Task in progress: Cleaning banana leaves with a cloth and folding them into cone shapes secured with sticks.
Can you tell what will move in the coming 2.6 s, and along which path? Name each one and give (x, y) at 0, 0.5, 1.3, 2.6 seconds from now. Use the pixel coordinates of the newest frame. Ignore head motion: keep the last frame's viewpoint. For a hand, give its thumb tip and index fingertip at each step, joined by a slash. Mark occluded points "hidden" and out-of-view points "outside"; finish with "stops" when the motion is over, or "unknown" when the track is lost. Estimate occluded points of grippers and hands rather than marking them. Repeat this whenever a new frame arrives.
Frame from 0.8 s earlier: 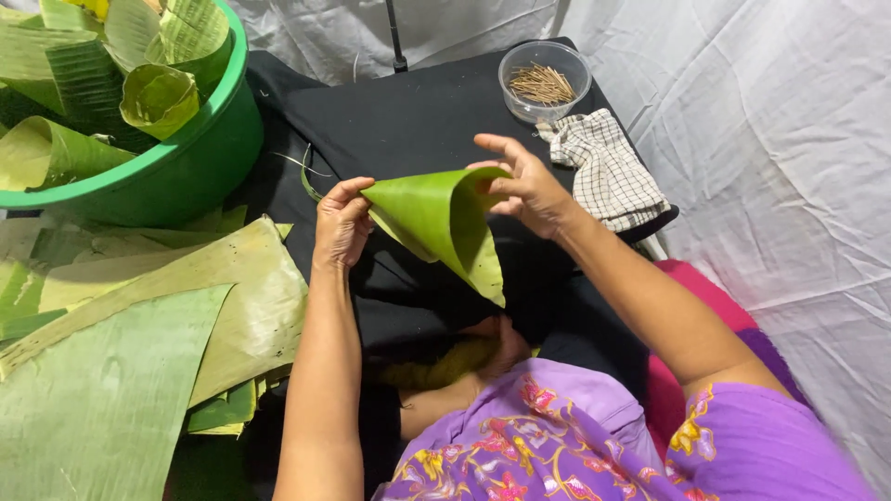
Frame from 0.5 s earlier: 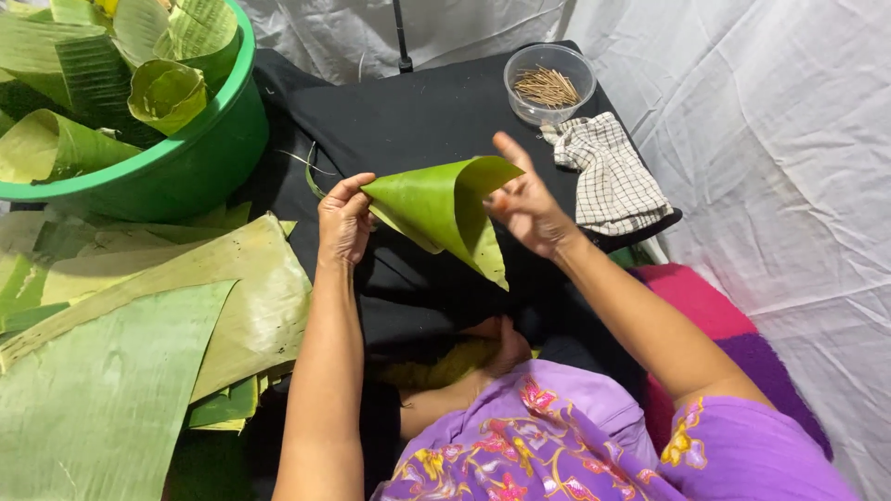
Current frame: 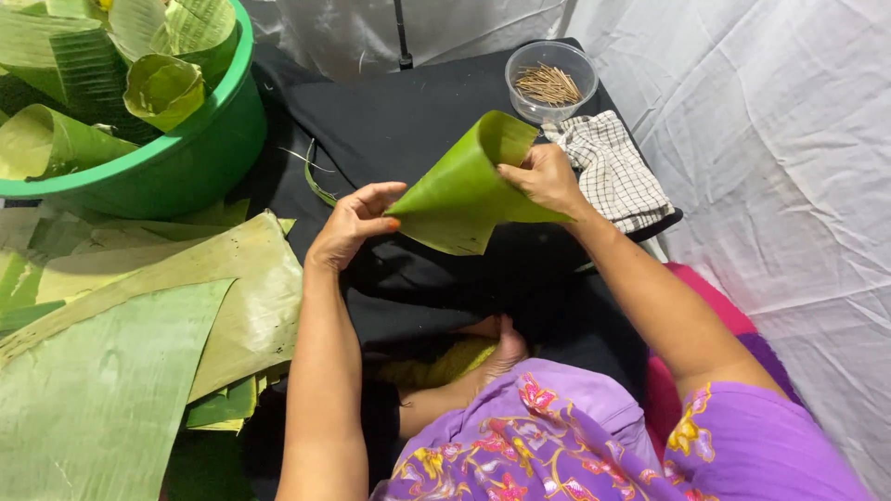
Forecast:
green banana leaf cone: (471, 188) (457, 198) (494, 175) (500, 124)
left hand: (401, 224)/(402, 180) (423, 249)/(425, 211) (467, 275)/(483, 216) (502, 209)/(472, 173)
right hand: (502, 174)/(499, 167) (459, 170)/(456, 160) (492, 118)/(493, 26) (527, 92)/(519, 79)

